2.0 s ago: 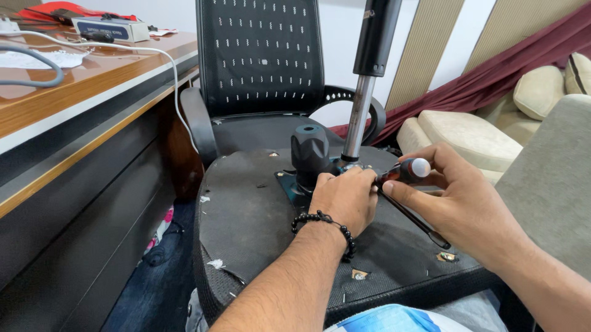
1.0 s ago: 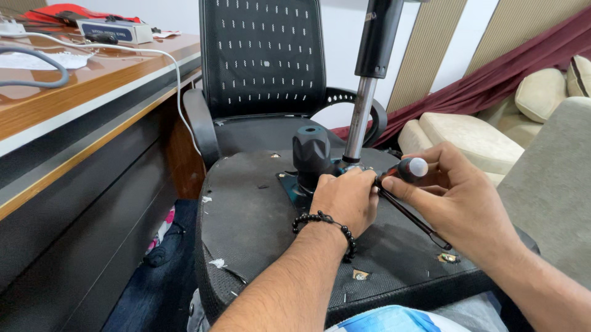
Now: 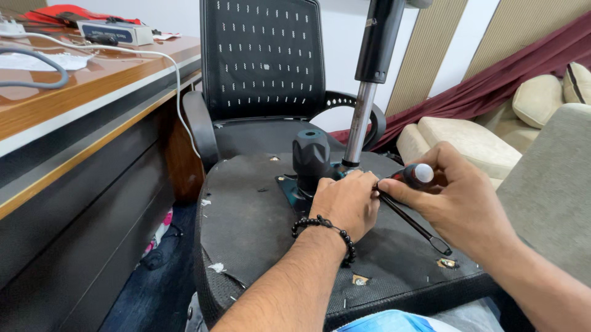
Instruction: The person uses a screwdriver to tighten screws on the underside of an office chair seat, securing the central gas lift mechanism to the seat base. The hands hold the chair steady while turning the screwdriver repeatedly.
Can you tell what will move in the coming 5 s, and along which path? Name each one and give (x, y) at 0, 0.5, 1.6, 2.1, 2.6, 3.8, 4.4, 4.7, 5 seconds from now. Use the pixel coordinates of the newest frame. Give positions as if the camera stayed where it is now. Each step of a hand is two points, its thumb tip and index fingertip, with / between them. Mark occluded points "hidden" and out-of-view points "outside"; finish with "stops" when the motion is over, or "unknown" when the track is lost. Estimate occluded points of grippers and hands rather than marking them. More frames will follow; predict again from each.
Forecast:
red and black screwdriver: (408, 176) (403, 175) (398, 177) (391, 179) (395, 177) (399, 174) (381, 181) (386, 178) (392, 177)
left hand: (374, 196)/(372, 191) (375, 195)/(372, 193) (375, 193)/(372, 191) (377, 192)/(373, 190) (375, 195)/(371, 191) (375, 191)/(370, 190) (372, 193)/(371, 186) (372, 196)/(370, 186) (370, 191)/(374, 178)
right hand: (393, 186)/(415, 181) (393, 192)/(410, 179) (383, 188)/(405, 174) (379, 193)/(389, 156) (384, 191)/(389, 172) (382, 182)/(402, 176) (378, 196)/(389, 172) (380, 197)/(394, 179) (373, 190)/(372, 161)

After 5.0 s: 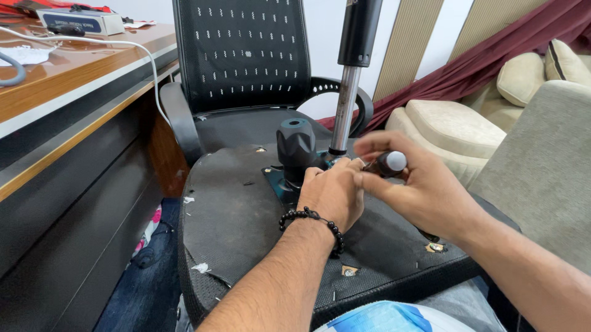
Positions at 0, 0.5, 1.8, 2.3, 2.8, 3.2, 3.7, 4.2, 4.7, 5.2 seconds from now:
red and black screwdriver: (380, 165) (389, 162) (398, 155) (402, 162) (397, 165) (401, 160) (393, 172) (392, 169) (393, 167) (397, 162)
left hand: (359, 180)/(362, 166) (359, 177)/(362, 174) (362, 180)/(363, 179) (376, 196)/(367, 173) (378, 182)/(370, 181) (380, 178)/(375, 173) (380, 182)/(371, 175) (375, 182)/(367, 172) (379, 182)/(365, 172) (380, 184)/(365, 173)
right hand: (361, 179)/(359, 149) (363, 177)/(373, 161) (384, 170)/(400, 160) (385, 157)/(376, 164) (386, 174)/(379, 155) (367, 141)/(381, 159) (390, 145)/(388, 163) (419, 156)/(378, 152) (404, 172)/(384, 152) (392, 174)/(399, 144)

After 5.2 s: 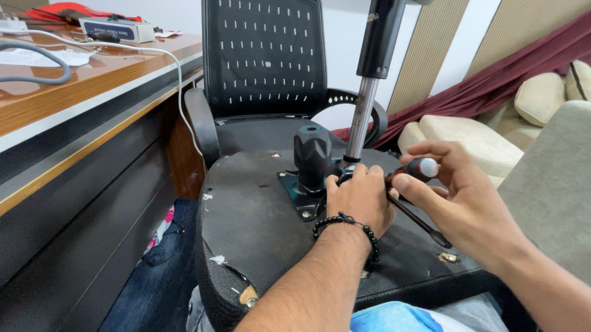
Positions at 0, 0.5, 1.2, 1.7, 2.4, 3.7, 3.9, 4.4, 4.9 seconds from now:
red and black screwdriver: (409, 171) (406, 173) (408, 174) (409, 172) (412, 172) (399, 176) (407, 171) (411, 170) (412, 168)
left hand: (392, 193)/(377, 182) (383, 194)/(377, 182) (387, 197)/(375, 179) (385, 206)/(374, 182) (386, 207)/(384, 185) (390, 194)/(375, 183) (381, 197)/(377, 180) (387, 191)/(375, 183) (391, 188)/(375, 183)
right hand: (404, 183)/(412, 154) (389, 189)/(397, 159) (398, 187)/(395, 163) (400, 188)/(407, 169) (388, 184)/(415, 178) (408, 173)/(435, 189) (388, 182)/(412, 192) (399, 187)/(411, 168) (397, 173)/(425, 170)

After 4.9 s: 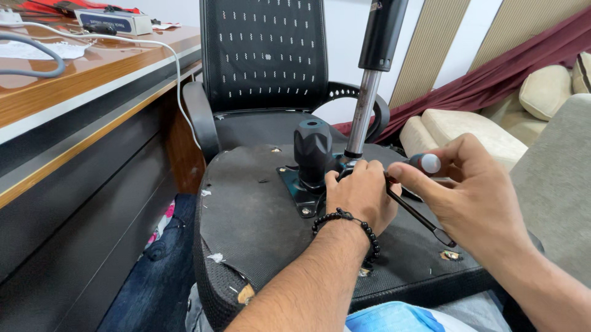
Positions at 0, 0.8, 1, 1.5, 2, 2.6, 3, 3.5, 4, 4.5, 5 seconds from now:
red and black screwdriver: (416, 164) (407, 162) (408, 164) (417, 171) (409, 170) (407, 170) (406, 165) (404, 167) (413, 135) (390, 191) (383, 183)
left hand: (393, 185)/(377, 180) (391, 185)/(378, 176) (391, 190)/(388, 165) (392, 187)/(383, 177) (384, 195)/(381, 178) (385, 199)/(379, 183) (387, 193)/(378, 179) (388, 193)/(378, 179) (360, 201)/(334, 169) (343, 204)/(339, 193) (358, 193)/(355, 186)
right hand: (399, 169)/(429, 166) (380, 151)/(399, 151) (383, 165)/(383, 169) (398, 177)/(405, 165) (398, 183)/(391, 161) (408, 187)/(400, 159) (401, 178)/(411, 153) (399, 183)/(406, 145) (419, 132)/(422, 122) (389, 200)/(417, 193) (395, 176)/(416, 194)

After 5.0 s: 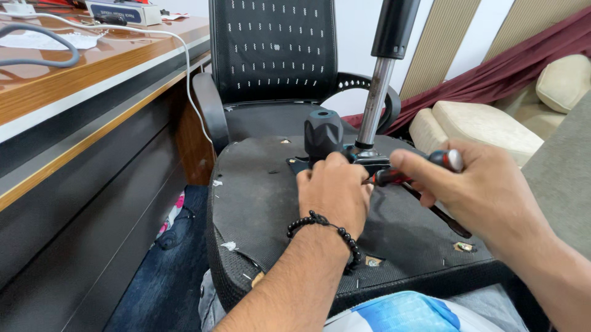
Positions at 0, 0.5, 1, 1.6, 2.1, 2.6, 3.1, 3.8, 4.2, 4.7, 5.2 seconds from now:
red and black screwdriver: (395, 175) (402, 174) (404, 177) (399, 179) (399, 178) (397, 187) (399, 182) (402, 176) (401, 180) (401, 179) (403, 171)
left hand: (369, 185)/(366, 177) (374, 182)/(369, 187) (378, 185)/(377, 188) (373, 184)/(365, 188) (370, 190)/(369, 192) (366, 192)/(369, 194) (368, 187)/(369, 193) (374, 185)/(376, 192) (372, 188)/(376, 195) (371, 193)/(376, 198) (381, 181)/(380, 188)
right hand: (407, 167)/(429, 186) (426, 168)/(430, 159) (433, 154)/(433, 158) (424, 170)/(436, 172) (430, 182)/(437, 173) (425, 188)/(440, 192) (429, 179)/(436, 174) (434, 170)/(438, 154) (437, 173)/(434, 168) (427, 178)/(427, 147) (437, 166)/(430, 155)

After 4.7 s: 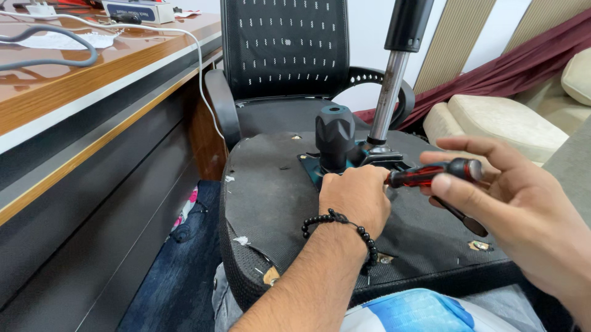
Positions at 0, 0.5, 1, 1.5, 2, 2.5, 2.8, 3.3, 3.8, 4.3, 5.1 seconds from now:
red and black screwdriver: (414, 176) (416, 168) (420, 172) (419, 169) (419, 171) (419, 172) (420, 174) (419, 176) (422, 172) (422, 165) (420, 175)
left hand: (382, 189)/(387, 195) (393, 177)/(392, 184) (391, 184)/(386, 189) (390, 180)/(387, 185) (387, 183)/(385, 186) (385, 183)/(381, 190) (384, 187)/(378, 196) (385, 184)/(383, 196) (390, 184)/(382, 193) (386, 180)/(380, 189) (388, 186)/(381, 196)
right hand: (440, 175)/(441, 143) (452, 162)/(444, 151) (469, 158)/(454, 138) (458, 167)/(453, 150) (462, 176)/(454, 145) (468, 170)/(457, 140) (471, 158)/(463, 157) (473, 154)/(465, 158) (474, 155)/(469, 159) (482, 164)/(479, 129) (474, 160)/(470, 167)

